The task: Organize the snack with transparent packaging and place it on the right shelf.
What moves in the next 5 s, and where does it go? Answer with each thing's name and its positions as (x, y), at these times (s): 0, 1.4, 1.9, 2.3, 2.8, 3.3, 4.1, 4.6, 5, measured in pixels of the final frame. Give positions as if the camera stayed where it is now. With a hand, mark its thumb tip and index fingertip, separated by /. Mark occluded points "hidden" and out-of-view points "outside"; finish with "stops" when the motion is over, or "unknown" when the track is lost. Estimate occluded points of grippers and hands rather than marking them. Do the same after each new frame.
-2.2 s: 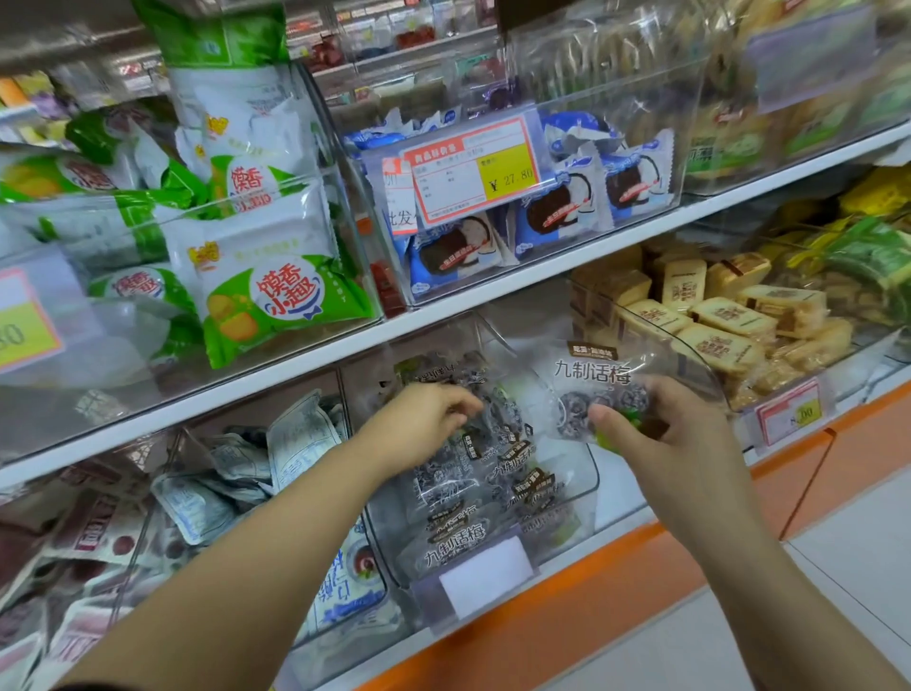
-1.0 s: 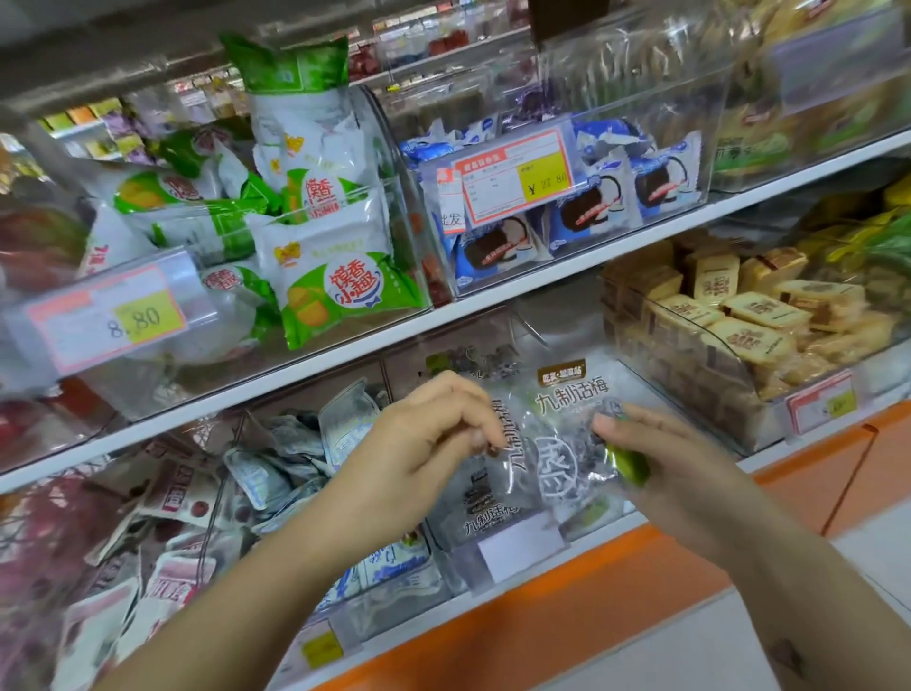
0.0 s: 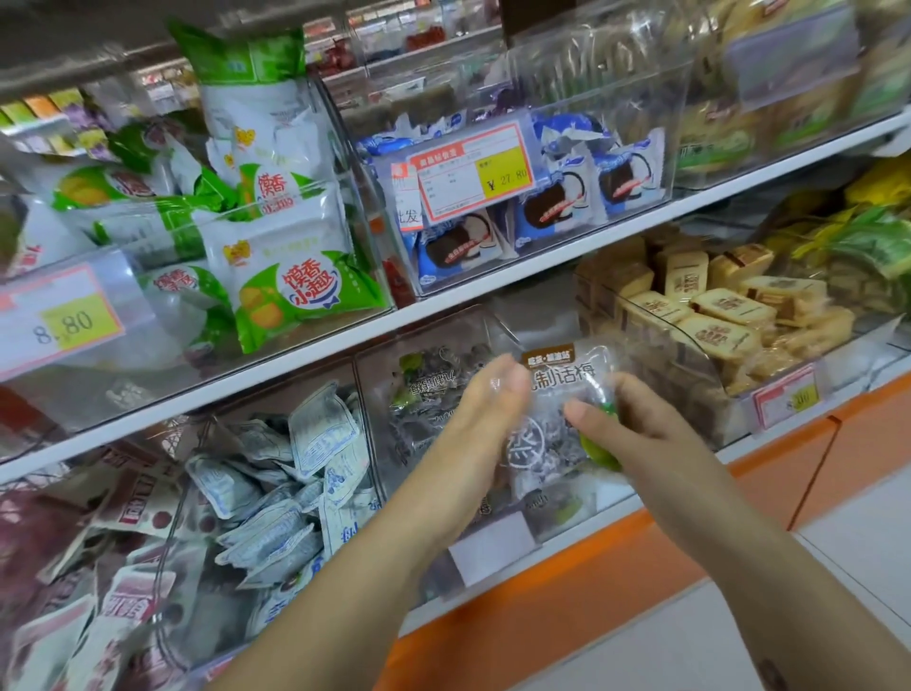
clear plum snack packet with green fruit print: (558, 417) (283, 440) (284, 442) (332, 499) (360, 660) hidden hidden hidden hidden
clear plum snack packet with green fruit print: hidden (459, 420) (440, 417) (446, 442) (391, 635) (354, 553) (263, 445) stops
left hand: (544, 368)/(537, 352) (264, 426)/(233, 437) (261, 430)/(241, 430) (289, 487)/(271, 452) (321, 571)/(412, 575) (374, 555)/(361, 515) (256, 430)/(243, 429) (266, 425)/(234, 440) (271, 427)/(242, 438)
right hand: (547, 406)/(559, 412) (476, 439)/(493, 433) (475, 385)/(468, 403) (508, 410)/(487, 415) (450, 596)/(429, 609) (365, 577)/(370, 457) (447, 446)/(442, 446) (435, 463)/(412, 421) (443, 456)/(428, 435)

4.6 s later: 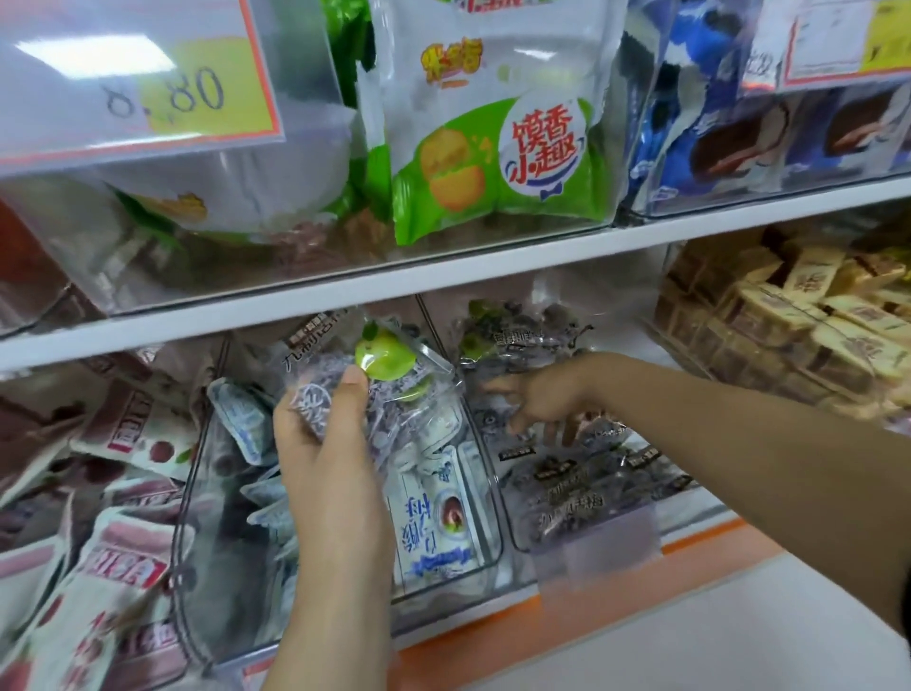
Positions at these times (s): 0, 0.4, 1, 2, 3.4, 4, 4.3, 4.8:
clear plum snack packet with green fruit print: (359, 378) (350, 380) (353, 377) (339, 380) hidden hidden (654, 435) (542, 417)
left hand: (356, 358)/(321, 371) (365, 361)/(341, 371) (362, 364)/(337, 362) (359, 363)/(334, 354) outside/(597, 459) outside/(563, 437) (488, 434)/(447, 375) (445, 390)/(455, 373)
right hand: (507, 435)/(474, 381) (516, 429)/(492, 400) (521, 374)/(517, 347) (526, 364)/(519, 350) outside/(646, 544) outside/(672, 633) (630, 454)/(614, 340) (571, 436)/(519, 385)

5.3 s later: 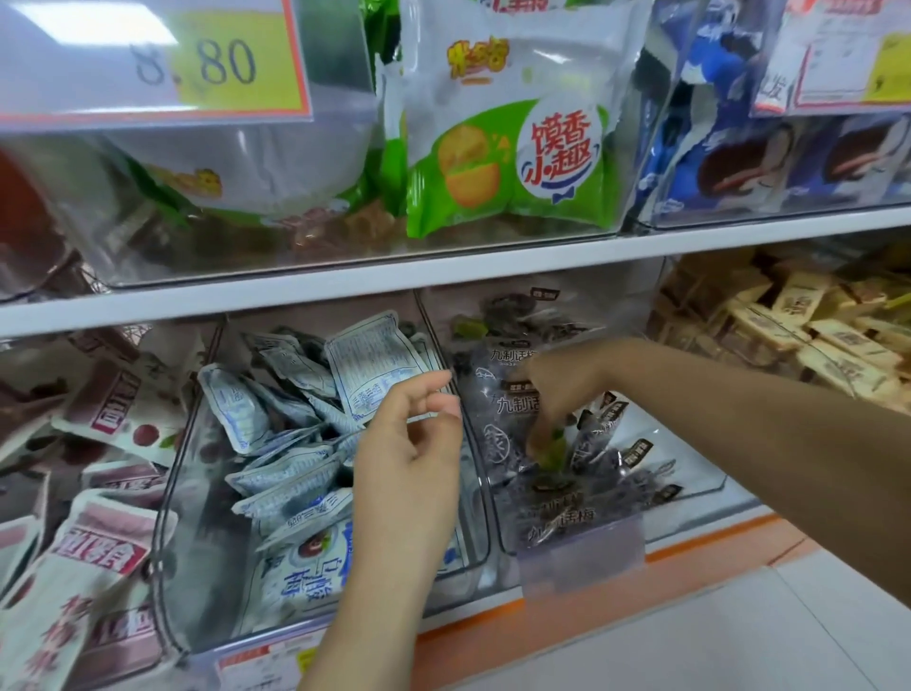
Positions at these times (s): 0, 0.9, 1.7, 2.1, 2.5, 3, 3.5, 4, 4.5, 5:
clear plum snack packet with green fruit print: (520, 425) (516, 422) (523, 422) (512, 435) (511, 441) (511, 441) (511, 441) hidden hidden hidden
clear plum snack packet with green fruit print: hidden hidden (499, 339) (499, 339) (499, 339) (485, 348) (490, 351) (543, 410) hidden hidden
clear plum snack packet with green fruit print: hidden hidden hidden (520, 313) (520, 313) (506, 321) (526, 339) (563, 372) (652, 578) (734, 511)
left hand: (451, 392)/(466, 374) (449, 397)/(460, 371) (455, 388)/(468, 369) (453, 387)/(468, 373) (441, 389)/(453, 373) (440, 386)/(450, 371) (433, 388)/(441, 368) (452, 398)/(478, 395) (519, 496)/(564, 445) (646, 538)/(635, 425)
right hand: (516, 456)/(513, 405) (512, 456)/(517, 430) (508, 451)/(501, 380) (496, 448)/(487, 378) (485, 393)/(485, 349) (494, 365)/(493, 289) (497, 353)/(483, 306) (602, 370)/(581, 336) (625, 615)/(580, 534) (688, 493)/(686, 386)

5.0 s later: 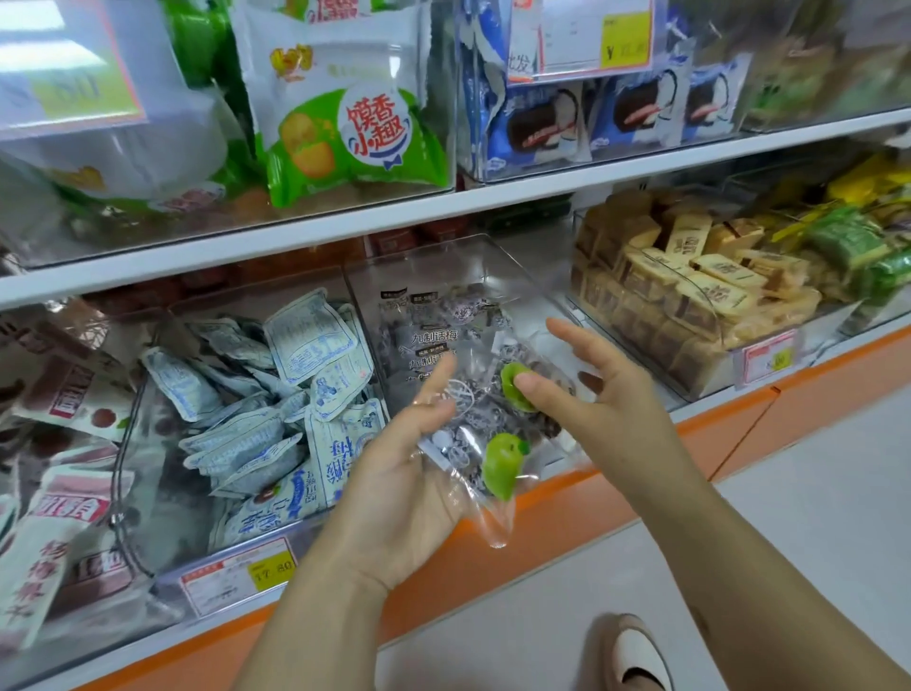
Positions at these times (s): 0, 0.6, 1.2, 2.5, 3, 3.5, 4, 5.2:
clear plum snack packet with green fruit print: (477, 445) (432, 425) (412, 429) hidden hidden hidden hidden hidden
clear plum snack packet with green fruit print: (530, 382) (549, 410) (478, 409) (326, 385) (338, 439) hidden hidden hidden
clear plum snack packet with green fruit print: hidden hidden hidden (471, 305) (459, 419) (380, 440) (275, 349) (274, 354)
left hand: (473, 411)/(491, 342) (429, 377)/(452, 379) (482, 405)/(492, 386) (288, 366)/(314, 363) (363, 410)/(380, 382) (371, 454)/(356, 393) (267, 332)/(245, 356) (268, 337)/(240, 364)
right hand: (519, 382)/(539, 309) (570, 397)/(571, 345) (495, 392)/(501, 373) (506, 275)/(515, 279) (462, 345)/(451, 344) (386, 350)/(386, 352) (417, 322)/(414, 317) (484, 306)/(475, 278)

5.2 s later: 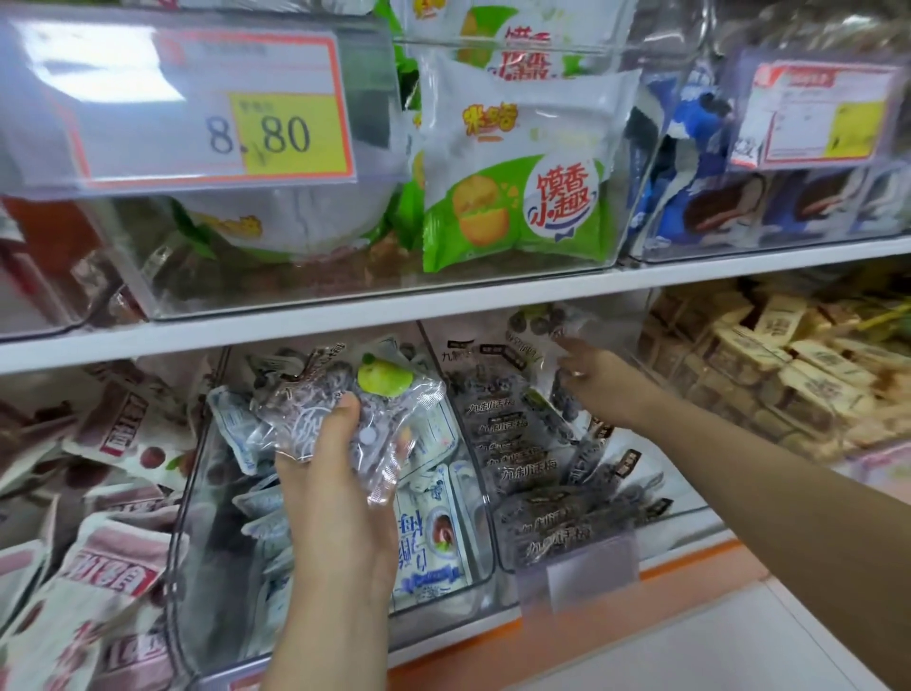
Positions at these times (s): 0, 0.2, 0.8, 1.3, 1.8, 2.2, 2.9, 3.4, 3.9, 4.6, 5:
clear plum snack packet with green fruit print: (548, 363) (537, 369) (482, 385) (483, 387) (492, 404) (493, 408) hidden hidden hidden hidden hidden
clear plum snack packet with brown label: hidden hidden hidden hidden hidden hidden (559, 402) (561, 395) (568, 389) (562, 368) (497, 393)
left hand: (357, 396)/(309, 414) (360, 389)/(310, 408) (366, 391)/(312, 407) (381, 387)/(314, 404) (373, 394)/(306, 405) (361, 392)/(308, 400) (377, 390)/(314, 405) (371, 394)/(311, 409) (373, 389)/(319, 407) (359, 406)/(312, 409) (360, 397)/(297, 409)
right hand: (564, 372)/(553, 338) (558, 371)/(538, 340) (478, 425)/(458, 392) (467, 411)/(469, 387) (498, 422)/(505, 394) (507, 451)/(491, 390) (555, 426)/(584, 438) (572, 417)/(567, 424) (577, 385)/(554, 373) (598, 364)/(582, 350) (500, 374)/(499, 353)

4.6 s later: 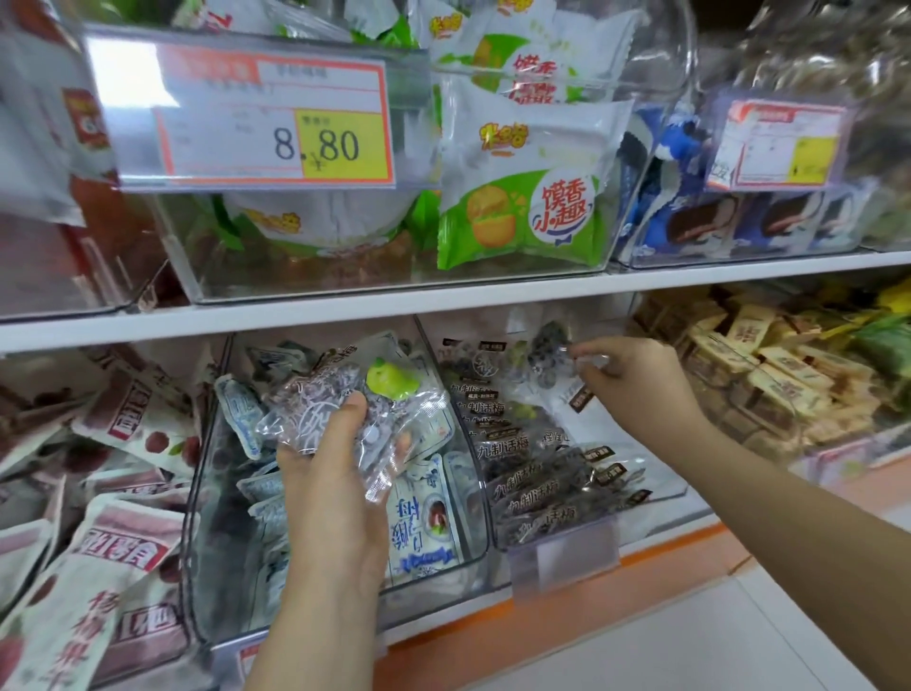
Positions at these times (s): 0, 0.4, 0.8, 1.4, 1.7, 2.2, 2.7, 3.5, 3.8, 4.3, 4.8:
clear plum snack packet with green fruit print: (356, 407) (355, 403) (364, 402) (378, 401) (377, 400) (373, 397) (374, 397) (390, 426) (507, 464) (591, 338) (592, 372)
clear plum snack packet with brown label: (552, 365) (491, 388) (493, 398) (493, 405) (492, 405) (494, 406) (495, 407) (621, 394) (759, 503) (793, 466) (732, 438)
left hand: (366, 393)/(317, 398) (369, 385)/(303, 397) (382, 385)/(320, 399) (409, 388)/(332, 391) (405, 386)/(316, 400) (403, 383)/(311, 398) (399, 385)/(306, 404) (423, 426)/(308, 434) (594, 524)/(395, 443) (616, 360)/(567, 345) (617, 416)/(565, 352)
right hand: (586, 362)/(571, 349) (494, 370)/(494, 351) (529, 366)/(538, 373) (494, 389)/(515, 394) (496, 392)/(514, 386) (493, 390)/(501, 395) (492, 397)/(498, 391) (611, 358)/(643, 323) (790, 468)/(778, 442) (818, 446)/(814, 426) (763, 423)/(738, 404)

